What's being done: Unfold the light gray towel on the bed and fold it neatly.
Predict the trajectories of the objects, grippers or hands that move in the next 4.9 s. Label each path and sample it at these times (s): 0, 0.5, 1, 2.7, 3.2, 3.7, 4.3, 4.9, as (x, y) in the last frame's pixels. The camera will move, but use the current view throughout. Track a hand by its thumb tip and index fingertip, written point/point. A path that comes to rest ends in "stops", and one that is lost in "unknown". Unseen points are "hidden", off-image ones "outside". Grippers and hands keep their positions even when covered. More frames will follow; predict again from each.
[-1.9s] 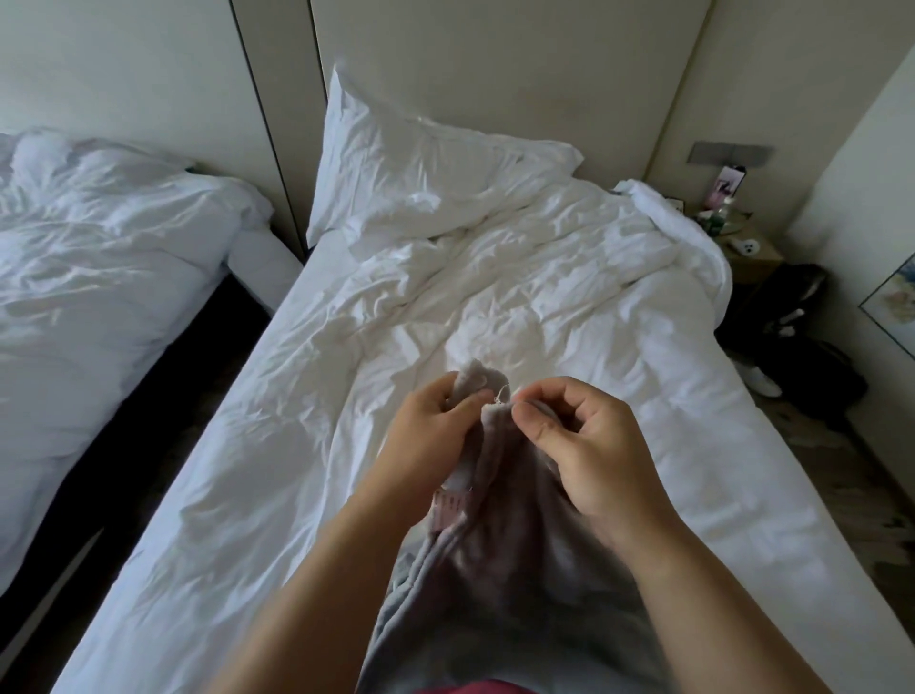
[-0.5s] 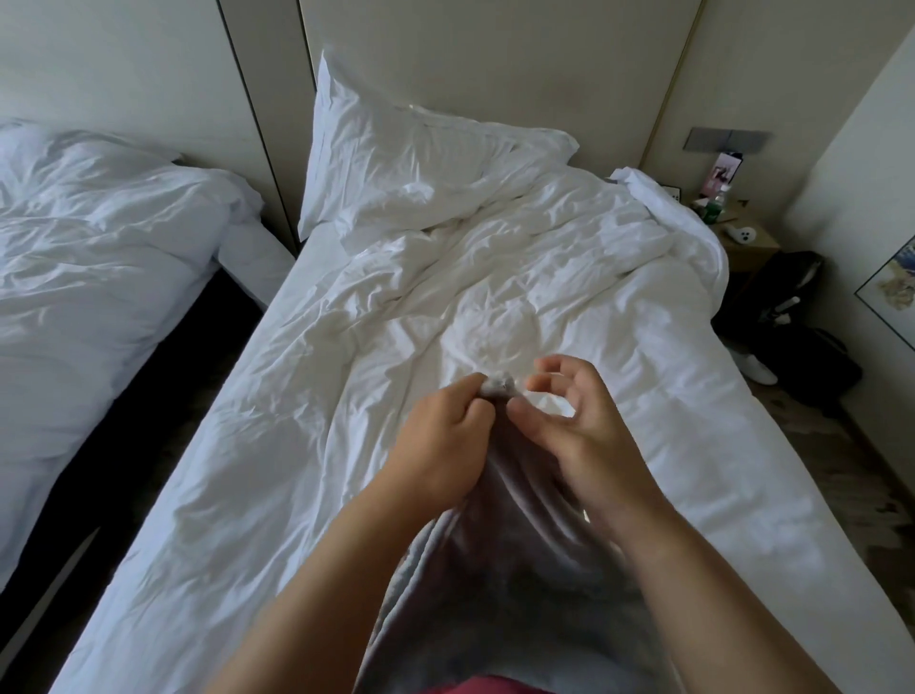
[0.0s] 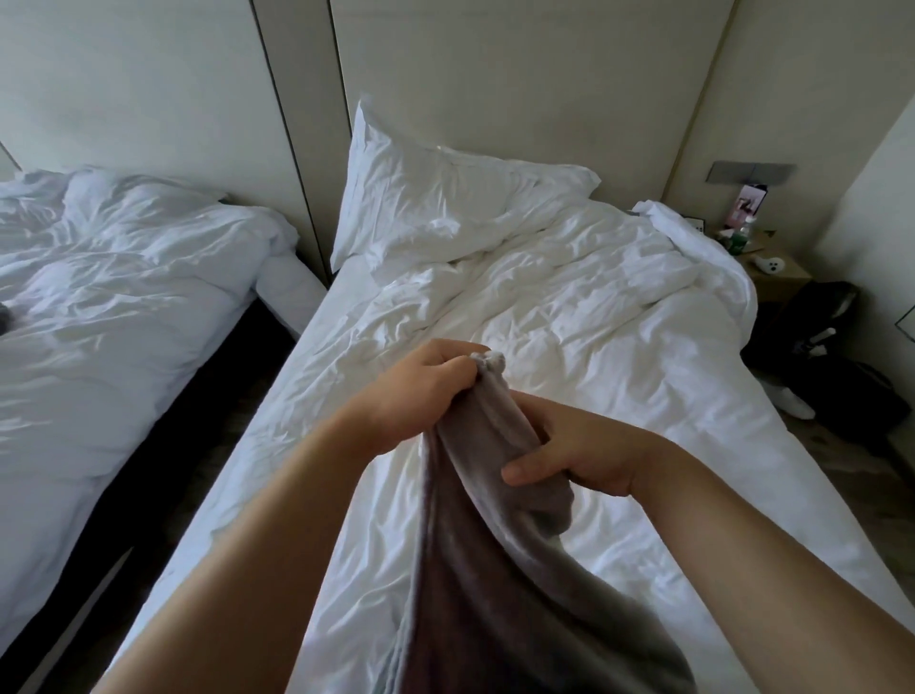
light gray towel: (508, 565) (461, 488) (499, 431) (587, 561) outside (546, 407) (529, 508) (532, 529)
left hand: (478, 372)/(488, 403) (343, 230)/(359, 265) (280, 200)/(312, 231) (389, 436)/(396, 449) (440, 685)/outside (464, 331)/(465, 348) (448, 547)/(434, 564) (450, 544)/(438, 564)
right hand: (495, 475)/(458, 415) (533, 511)/(515, 492) (708, 372)/(719, 384) (876, 500)/(850, 506) outside (658, 336)/(651, 342) (626, 599)/(624, 612) (635, 555)/(639, 573)

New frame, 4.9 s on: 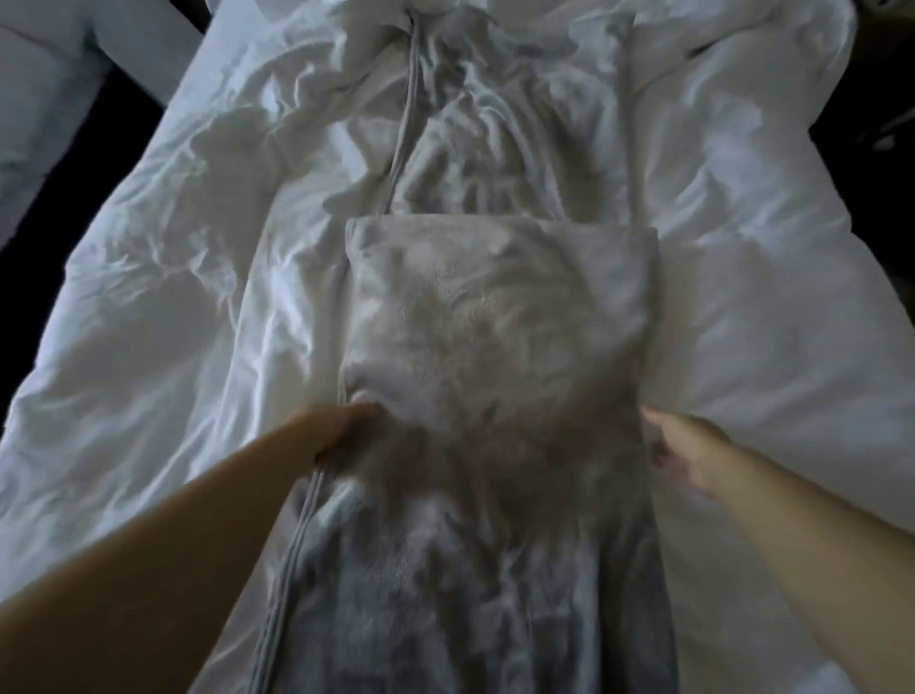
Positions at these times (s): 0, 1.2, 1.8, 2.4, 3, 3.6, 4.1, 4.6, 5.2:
light gray towel: (493, 379) (508, 407) hidden outside outside outside outside (504, 503) (500, 544)
left hand: (374, 403)/(361, 428) (312, 642)/(309, 667) unknown
right hand: (631, 407)/(631, 426) (697, 628)/(704, 650) unknown

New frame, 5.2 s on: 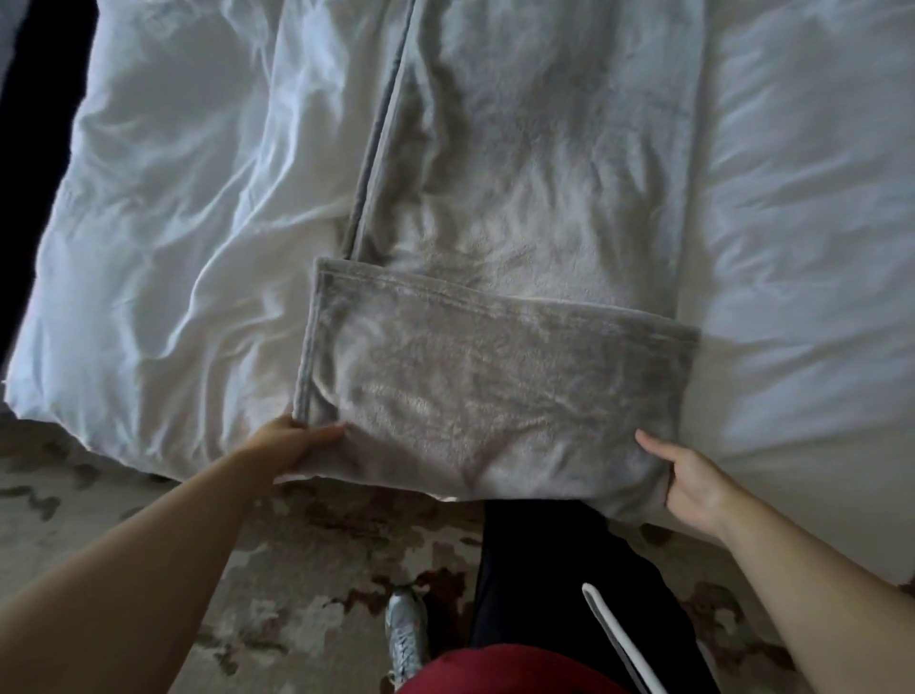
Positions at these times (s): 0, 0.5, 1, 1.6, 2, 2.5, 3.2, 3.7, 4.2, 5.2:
light gray towel: (515, 272) (509, 277) (500, 410) (478, 552) (514, 367) (519, 298) (528, 292) (505, 527) (490, 473) (534, 260)
left hand: (348, 428)/(326, 430) (258, 433)/(269, 432) (108, 529)/(117, 513) (153, 669)/(164, 622) (232, 456)/(232, 459) (335, 444)/(320, 446) (294, 423)/(308, 425) (212, 602)/(223, 578) (217, 567)/(244, 537) (348, 397)/(337, 385)
right hand: (626, 435)/(615, 434) (678, 504)/(660, 497) (872, 680)/(852, 614) outside (802, 566)/(770, 525) (661, 474)/(653, 481) (715, 494)/(712, 477) outside outside/(755, 688) (668, 396)/(667, 401)

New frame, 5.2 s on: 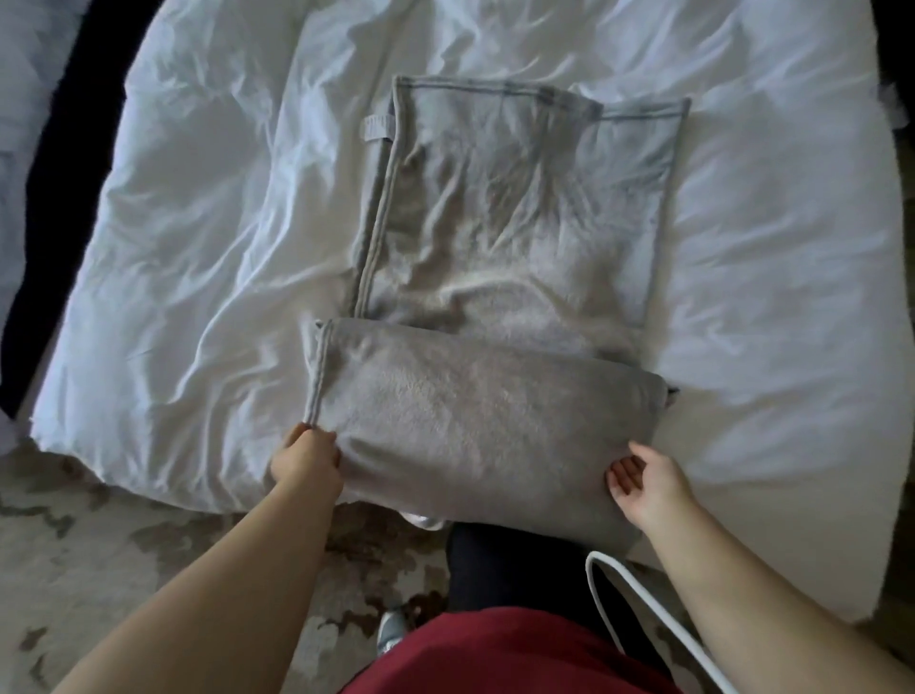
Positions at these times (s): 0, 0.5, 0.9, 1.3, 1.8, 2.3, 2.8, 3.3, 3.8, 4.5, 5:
light gray towel: (500, 315) (494, 348) (496, 350) (468, 467) (453, 486) (486, 387) (491, 379) (483, 369) (471, 430) stops
left hand: (332, 438)/(324, 426) (335, 459)/(350, 466) (323, 449)/(326, 454) (244, 545)/(248, 531) (245, 560)/(252, 546) (358, 375)/(364, 380) (386, 251)/(347, 257) (353, 241)/(354, 232) (285, 407)/(304, 408) (286, 400)/(291, 389) (271, 415)/(274, 405)
right hand: (622, 440)/(621, 445) (585, 531)/(567, 541) (628, 523)/(620, 522) (665, 683)/(664, 677) (637, 675)/(634, 669) (636, 422)/(623, 435) (636, 284)/(638, 280) (649, 264)/(654, 248) (642, 514)/(639, 484) (668, 455)/(671, 455) (638, 475)/(635, 478)

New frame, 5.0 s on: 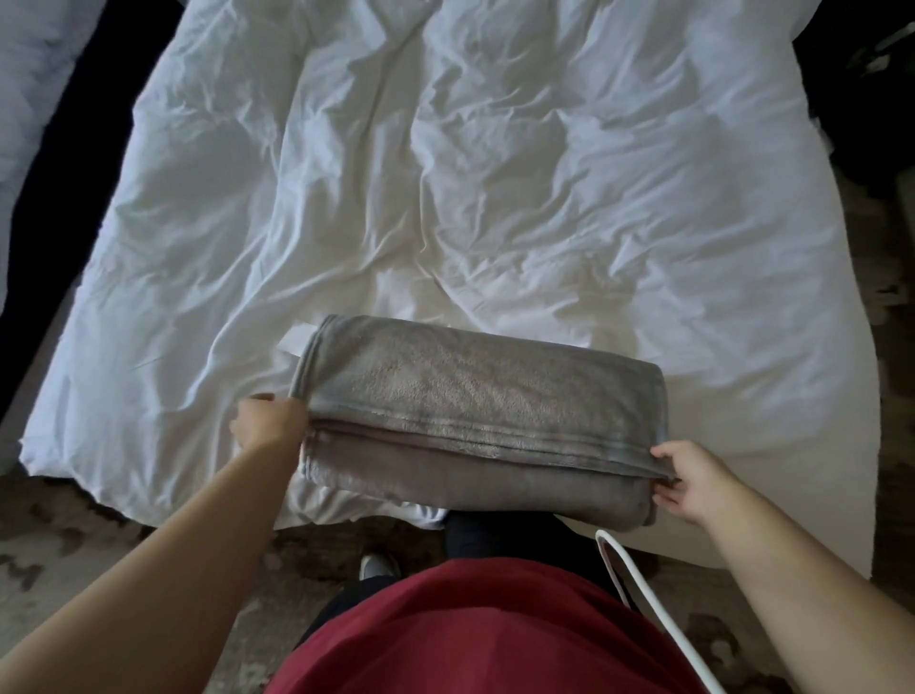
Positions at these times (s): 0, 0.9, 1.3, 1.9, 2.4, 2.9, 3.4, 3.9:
left hand: (289, 412)/(291, 404) (420, 392)/(408, 356) (423, 393)/(408, 361) (401, 376)/(396, 340) (372, 384)/(364, 351) (376, 385)/(367, 352) (483, 444)/(487, 409) (498, 443)/(491, 424)
right hand: (647, 450)/(643, 456) (478, 396)/(493, 361) (591, 416)/(614, 389) (424, 385)/(426, 348) (445, 391)/(456, 356) (569, 411)/(590, 380) (630, 428)/(625, 434) (608, 424)/(598, 430)

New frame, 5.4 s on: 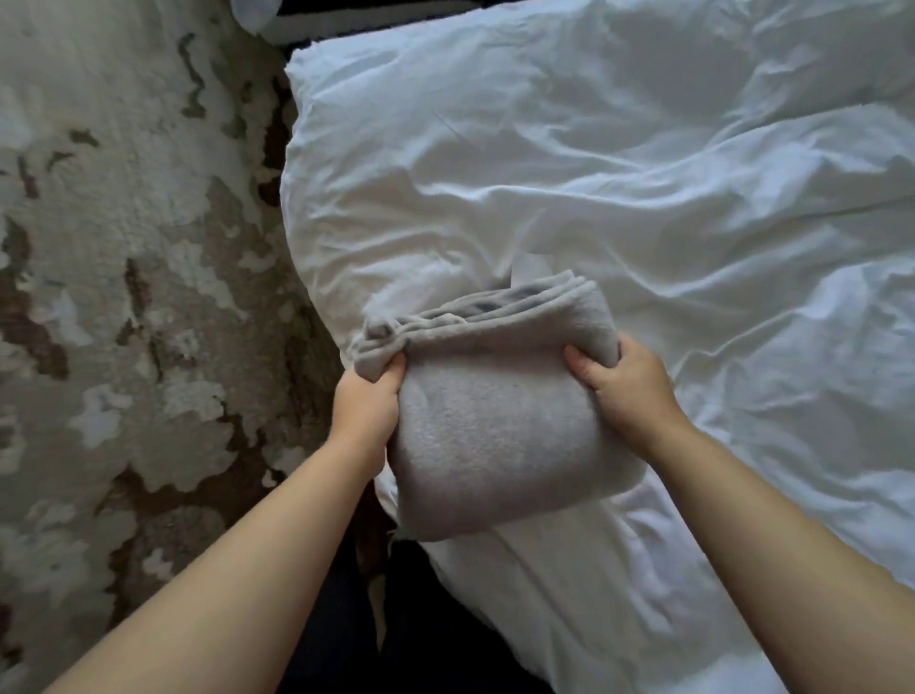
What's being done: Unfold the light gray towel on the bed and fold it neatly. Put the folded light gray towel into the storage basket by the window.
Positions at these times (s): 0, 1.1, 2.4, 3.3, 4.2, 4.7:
light gray towel: (500, 408) (490, 407) (490, 407) (503, 425) outside outside
left hand: (405, 341)/(412, 347) (478, 382)/(460, 332) (445, 391)/(415, 349) (432, 397)/(432, 417) outside outside
right hand: (562, 349)/(574, 354) (498, 371)/(501, 317) (521, 368)/(525, 307) (567, 362)/(551, 372) outside outside

